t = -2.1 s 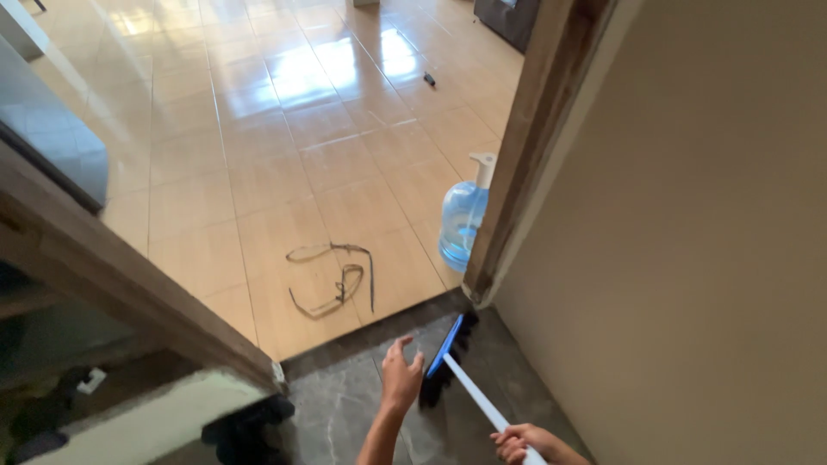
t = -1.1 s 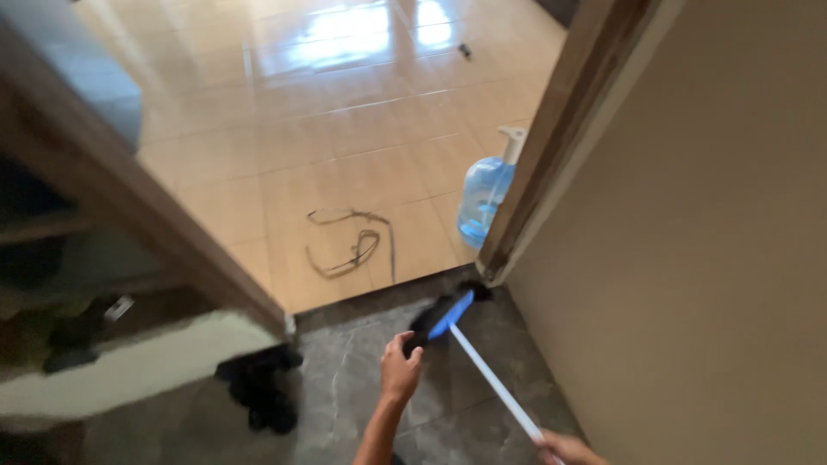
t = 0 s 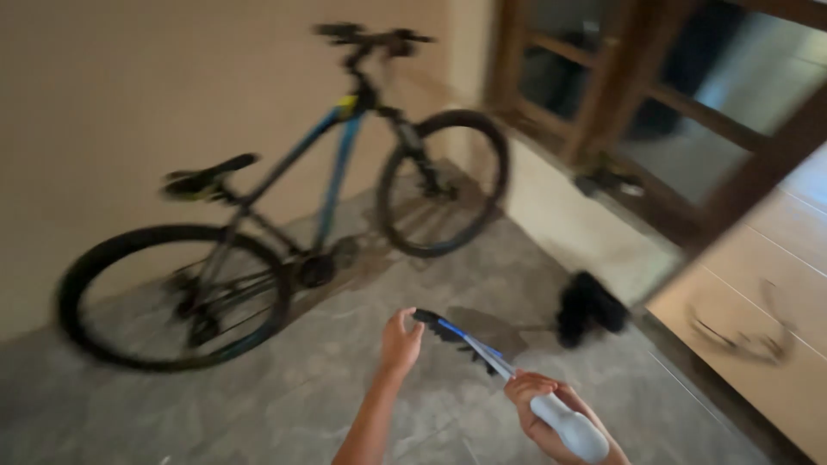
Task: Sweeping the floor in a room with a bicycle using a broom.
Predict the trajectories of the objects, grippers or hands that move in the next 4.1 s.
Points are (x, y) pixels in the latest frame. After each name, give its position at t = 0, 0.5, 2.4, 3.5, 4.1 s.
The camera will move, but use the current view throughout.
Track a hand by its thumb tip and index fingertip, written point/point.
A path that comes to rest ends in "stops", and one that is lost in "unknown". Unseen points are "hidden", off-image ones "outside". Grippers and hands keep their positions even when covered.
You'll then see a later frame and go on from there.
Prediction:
blue broom with black bristles and pale handle: (498, 366) (307, 417) outside outside outside
left hand: (423, 323)/(412, 308) (278, 400)/(258, 392) outside outside outside
right hand: (534, 371)/(534, 375) (353, 413)/(356, 418) outside outside outside

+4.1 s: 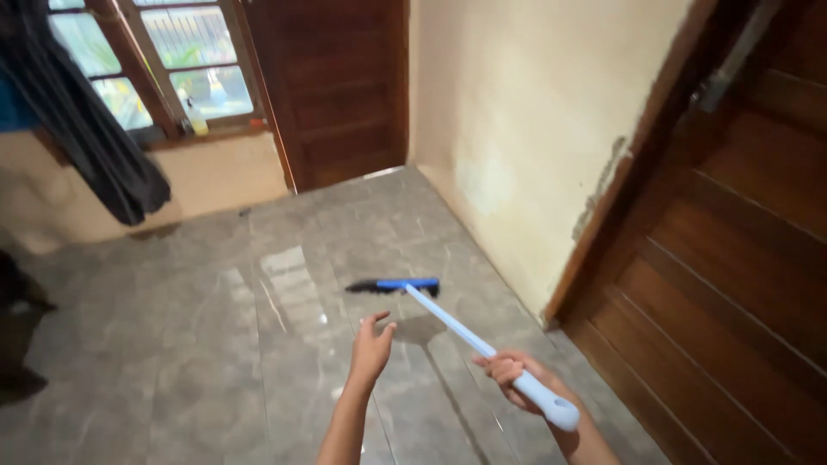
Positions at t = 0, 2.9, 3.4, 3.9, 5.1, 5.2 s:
blue broom with black bristles and pale handle: (452, 323) hidden hidden (375, 152) hidden hidden
left hand: (393, 324)/(386, 311) (278, 150)/(275, 149) (308, 139)/(305, 138) (340, 125)/(338, 124) (377, 134)/(383, 134) (373, 138)/(378, 138)

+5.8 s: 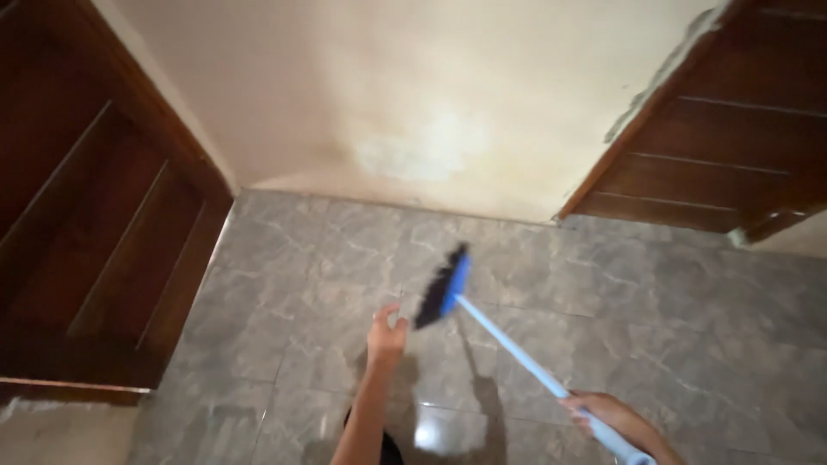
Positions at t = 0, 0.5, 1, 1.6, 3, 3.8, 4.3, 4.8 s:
blue broom with black bristles and pale handle: (498, 333) (414, 346) (342, 452) outside outside outside outside outside
left hand: (403, 317)/(394, 303) (372, 359)/(364, 342) (279, 420)/(274, 401) (333, 437)/(329, 413) outside outside outside outside
right hand: (563, 401)/(560, 405) (467, 457)/(464, 446) outside outside outside outside outside outside

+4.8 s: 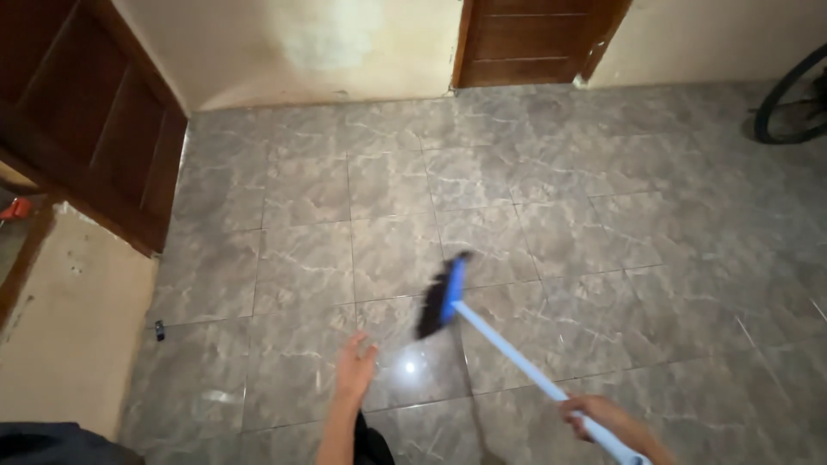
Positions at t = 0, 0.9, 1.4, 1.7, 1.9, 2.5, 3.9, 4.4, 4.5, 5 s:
blue broom with black bristles and pale handle: (500, 344) (355, 422) (553, 370) (457, 375) (439, 381) (764, 423) (690, 261) (519, 193) (528, 180) (655, 185)
left hand: (373, 348)/(364, 336) (368, 392)/(357, 374) (385, 371)/(377, 353) (448, 362)/(440, 342) (492, 358)/(483, 339) (615, 381)/(598, 361) (594, 207)/(585, 198) (583, 165)/(575, 154) (577, 159)/(569, 149) (610, 144)/(605, 135)
right hand: (560, 401)/(559, 408) outside (565, 437)/(565, 443) outside/(502, 458) (504, 461)/(499, 452) outside (678, 313)/(680, 320) (574, 240)/(571, 241) (573, 222)/(573, 229) (675, 226)/(679, 231)

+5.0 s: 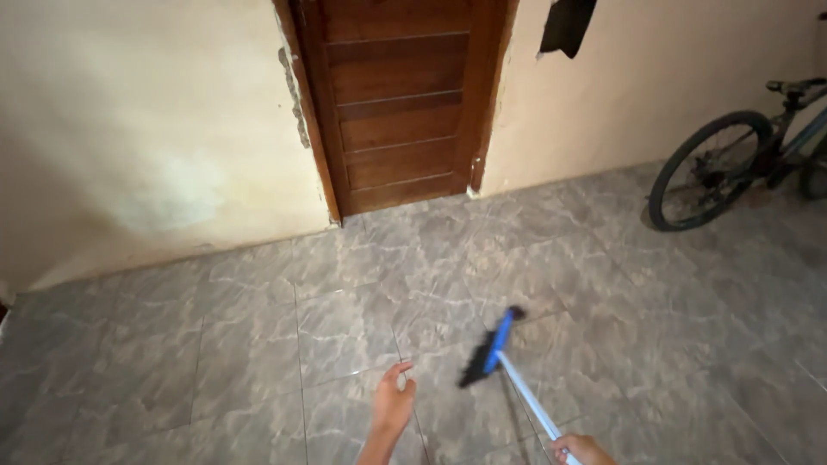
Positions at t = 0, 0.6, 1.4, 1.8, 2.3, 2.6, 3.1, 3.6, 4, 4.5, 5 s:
blue broom with black bristles and pale handle: (514, 377) (321, 332) (442, 267) (281, 246) (370, 200) (425, 195) (357, 181) (447, 184) (424, 160) (438, 164) (452, 165)
left hand: (412, 379)/(409, 362) (360, 318)/(354, 306) (304, 253)/(304, 246) (306, 248)/(303, 240) (338, 227)/(334, 222) (360, 193)/(359, 189) (377, 161)/(375, 160) (386, 141)/(388, 137) (398, 156)/(399, 150) (400, 156)/(401, 151) (404, 148)/(405, 144)
right hand: (543, 442)/(549, 449) (396, 384)/(395, 382) (441, 312)/(442, 318) (344, 289)/(343, 289) (405, 221)/(404, 222) (437, 220)/(440, 222) (396, 211)/(397, 215) (451, 212)/(450, 216) (439, 191)/(434, 197) (437, 200)/(437, 200) (445, 193)/(441, 194)

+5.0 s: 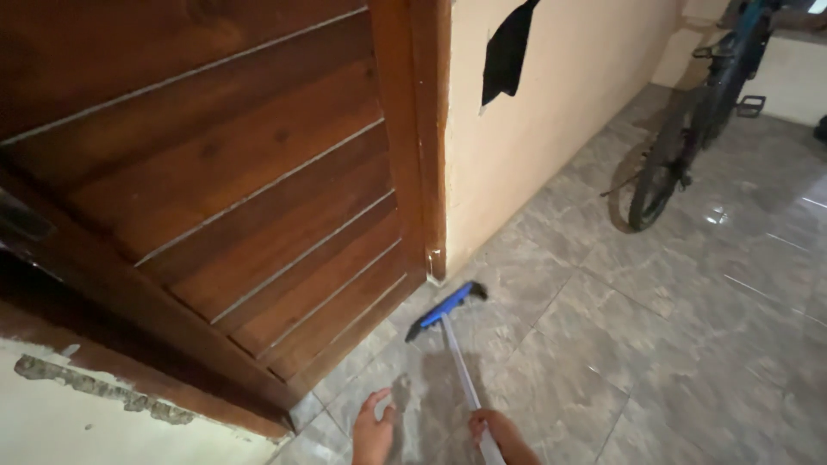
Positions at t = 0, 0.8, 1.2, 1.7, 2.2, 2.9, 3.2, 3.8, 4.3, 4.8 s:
blue broom with black bristles and pale handle: (456, 351) (432, 366) (434, 367) (429, 368) (422, 366) outside outside (457, 385) (496, 356) (400, 408)
left hand: (392, 404)/(387, 388) (381, 411)/(376, 393) (392, 407)/(385, 391) (401, 403)/(395, 386) (394, 409)/(388, 391) (382, 444)/(375, 427) (351, 450)/(345, 433) (384, 434)/(378, 419) (417, 426)/(409, 409) (457, 403)/(452, 385)
right hand: (475, 412)/(473, 421) (476, 415)/(475, 421) (484, 423)/(488, 430) (489, 428)/(496, 435) (479, 427)/(484, 436) outside outside (508, 447)/(499, 451) (526, 402)/(516, 408) outside

